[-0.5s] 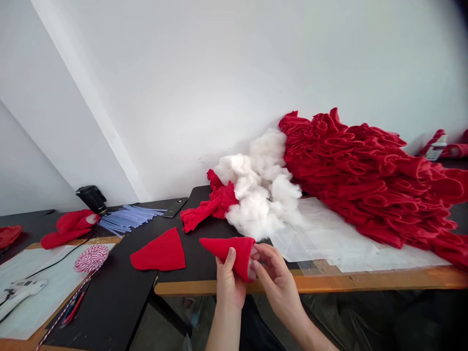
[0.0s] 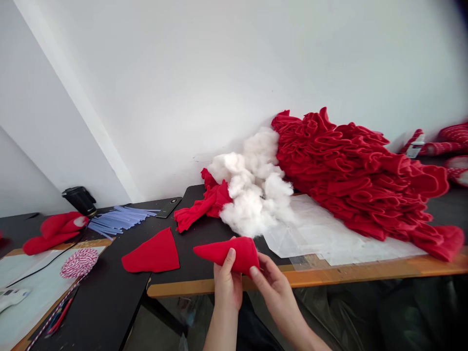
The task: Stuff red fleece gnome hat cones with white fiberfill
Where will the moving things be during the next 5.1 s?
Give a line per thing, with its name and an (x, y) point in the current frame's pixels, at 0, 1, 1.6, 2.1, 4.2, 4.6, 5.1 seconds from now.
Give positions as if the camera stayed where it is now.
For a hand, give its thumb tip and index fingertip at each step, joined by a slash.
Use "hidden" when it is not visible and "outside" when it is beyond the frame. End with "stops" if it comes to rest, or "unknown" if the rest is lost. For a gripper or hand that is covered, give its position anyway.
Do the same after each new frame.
stuffed red fleece hat cone: (233, 253) (212, 259) (217, 266) (215, 267) (208, 263) (201, 249) (220, 252)
left hand: (231, 248)/(228, 240) (214, 257)/(205, 242) (223, 268)/(221, 250) (214, 263)/(220, 246) (211, 261)/(225, 262) (197, 244)/(206, 245) (231, 250)/(225, 241)
right hand: (255, 261)/(250, 254) (230, 261)/(228, 243) (220, 288)/(213, 272) (226, 287)/(217, 263) (230, 274)/(220, 282) (262, 222)/(262, 223) (232, 241)/(229, 238)

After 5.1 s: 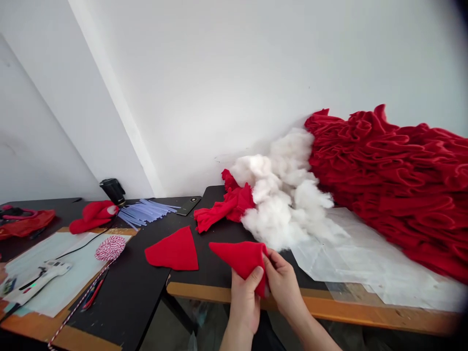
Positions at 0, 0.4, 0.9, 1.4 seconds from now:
stuffed red fleece hat cone: (243, 260) (242, 252) (261, 274) (259, 279)
left hand: (257, 262)/(248, 249) (242, 270)/(234, 264) (237, 279)/(234, 264) (246, 261)/(248, 256)
right hand: (257, 252)/(253, 247) (257, 255)/(256, 253) (279, 278)/(272, 270) (294, 310)/(283, 290)

